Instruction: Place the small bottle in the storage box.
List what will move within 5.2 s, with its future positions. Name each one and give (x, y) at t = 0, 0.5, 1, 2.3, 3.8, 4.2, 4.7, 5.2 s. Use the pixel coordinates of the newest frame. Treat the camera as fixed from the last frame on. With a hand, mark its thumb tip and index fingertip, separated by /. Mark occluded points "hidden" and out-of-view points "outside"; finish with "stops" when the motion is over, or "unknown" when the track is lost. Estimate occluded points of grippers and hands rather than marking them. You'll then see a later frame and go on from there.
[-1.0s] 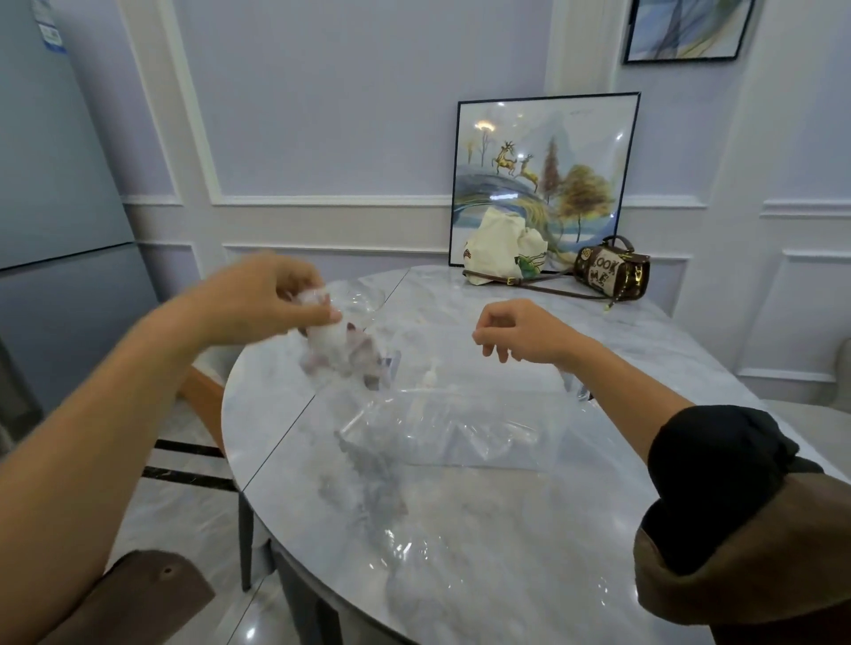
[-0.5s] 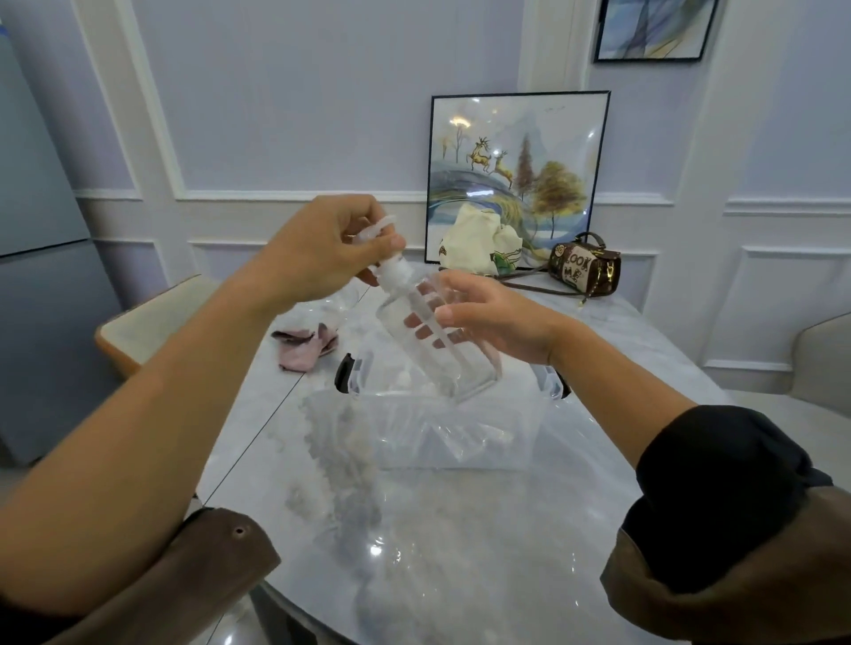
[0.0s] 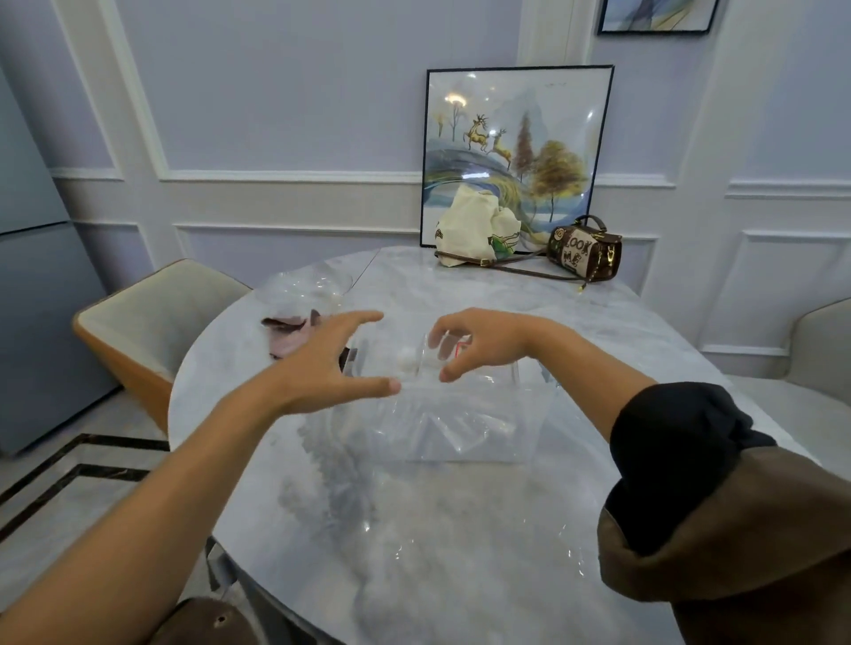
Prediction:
small clear pump bottle: (461, 366) (465, 406) (496, 421) (496, 421) hidden hidden hidden hidden
clear box lid with black handle: hidden hidden (643, 415) (653, 404) (473, 354) (475, 353) (481, 355) (484, 353)
left hand: (402, 385)/(387, 314) (409, 399)/(380, 332) (397, 363)/(399, 345) (407, 367)/(412, 347) (393, 360)/(387, 335) (393, 364)/(387, 339) (395, 355)/(400, 347) (396, 349)/(388, 357)
right hand: (441, 375)/(433, 348) (453, 386)/(443, 371) (645, 330)/(644, 336) (662, 383)/(670, 382) (506, 301)/(507, 324) (502, 314)/(500, 330) (562, 329)/(538, 319) (571, 350)/(564, 371)

